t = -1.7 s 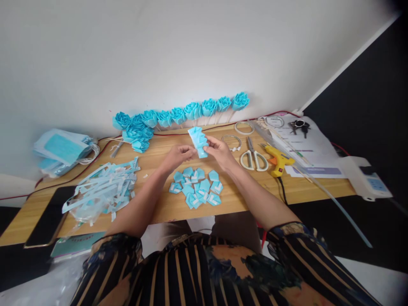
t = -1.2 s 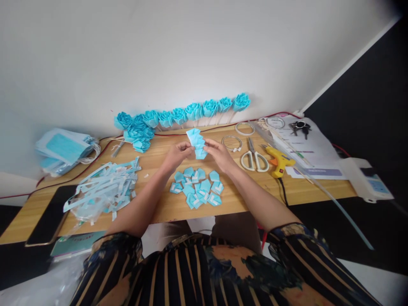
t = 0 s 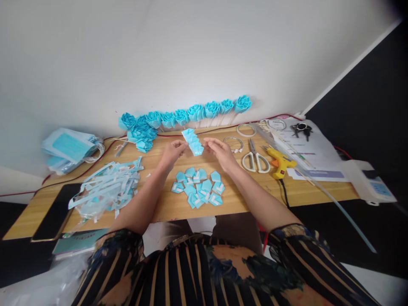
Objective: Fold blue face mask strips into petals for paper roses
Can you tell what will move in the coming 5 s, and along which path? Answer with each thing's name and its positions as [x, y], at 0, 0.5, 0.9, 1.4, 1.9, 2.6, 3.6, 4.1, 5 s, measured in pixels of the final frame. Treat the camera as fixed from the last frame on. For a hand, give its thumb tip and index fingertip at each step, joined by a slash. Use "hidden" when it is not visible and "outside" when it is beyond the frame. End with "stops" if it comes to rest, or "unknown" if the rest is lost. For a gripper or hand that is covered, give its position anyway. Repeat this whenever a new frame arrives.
strip of joined blue petals: [193, 142] [180, 146] [180, 146] [181, 148] [175, 153] stops
left hand: [188, 144]/[185, 149] [172, 145]/[172, 147] [167, 138]/[168, 139] [175, 139]/[175, 141] [159, 145]/[161, 145] [166, 162]/[172, 155] [179, 162]/[181, 161] [179, 163]/[180, 163] [180, 164]/[180, 165]
right hand: [208, 142]/[204, 140] [210, 141]/[207, 140] [210, 141]/[207, 140] [209, 141]/[207, 141] [205, 146]/[202, 145] [194, 159]/[186, 153] [192, 160]/[186, 159] [195, 158]/[187, 157] [182, 148]/[175, 152]

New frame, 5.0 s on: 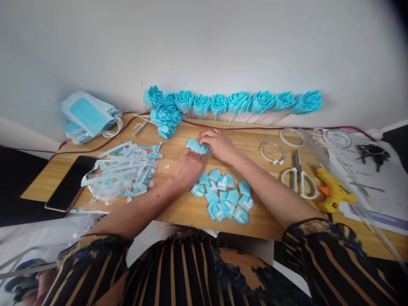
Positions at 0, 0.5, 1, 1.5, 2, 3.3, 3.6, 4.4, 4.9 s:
folded blue mask petal: [244, 188] [244, 188] [244, 188] [244, 188] [244, 188] [259, 162] [244, 149] [233, 151] [236, 154]
left hand: [204, 162]/[203, 162] [205, 162]/[204, 161] [203, 161]/[202, 161] [203, 161]/[202, 161] [202, 160]/[202, 159] [211, 155]/[212, 150] [247, 155]/[242, 155] [234, 156]/[226, 160] [237, 159]/[225, 163]
right hand: [209, 143]/[199, 146] [208, 142]/[199, 146] [199, 140]/[189, 143] [222, 133]/[206, 131] [268, 181]/[256, 172] [268, 167]/[264, 168] [251, 157]/[245, 154] [238, 151]/[234, 143] [239, 153]/[234, 142]

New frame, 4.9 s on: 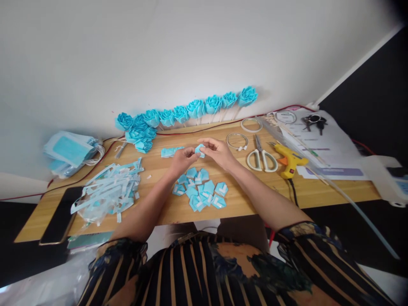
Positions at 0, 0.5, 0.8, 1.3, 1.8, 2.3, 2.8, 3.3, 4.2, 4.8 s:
left hand: [201, 154]/[194, 160] [198, 149]/[193, 157] [198, 147]/[196, 151] [199, 147]/[195, 152] [198, 148]/[194, 151] [196, 146]/[193, 149] [197, 150]/[198, 150] [197, 149]/[198, 150] [193, 146]/[196, 149] [196, 148]/[194, 151]
right hand: [200, 149]/[197, 142] [204, 144]/[199, 138] [201, 149]/[197, 139] [201, 148]/[198, 139] [200, 153]/[195, 141] [199, 151]/[197, 151] [200, 148]/[199, 149] [199, 150]/[197, 150] [201, 150]/[199, 150] [199, 152]/[198, 155]

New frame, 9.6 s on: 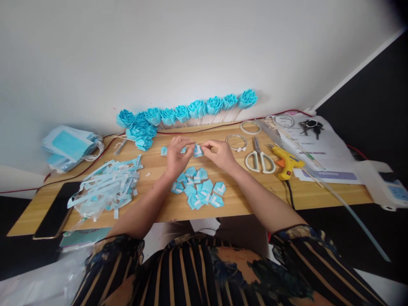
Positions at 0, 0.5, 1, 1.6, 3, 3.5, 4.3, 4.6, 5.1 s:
folded blue mask petal: [198, 150] [199, 152] [206, 139] [200, 145] [194, 146] [193, 146] [196, 147] stops
left hand: [194, 145]/[196, 143] [197, 148]/[199, 149] [164, 137]/[164, 140] [111, 169]/[113, 164] [190, 148]/[187, 154] [189, 147]/[187, 154] [192, 153]/[194, 151] stops
right hand: [202, 148]/[200, 151] [202, 148]/[200, 150] [212, 137]/[211, 142] [205, 142]/[205, 146] [201, 148]/[200, 153] [198, 151]/[199, 155] stops

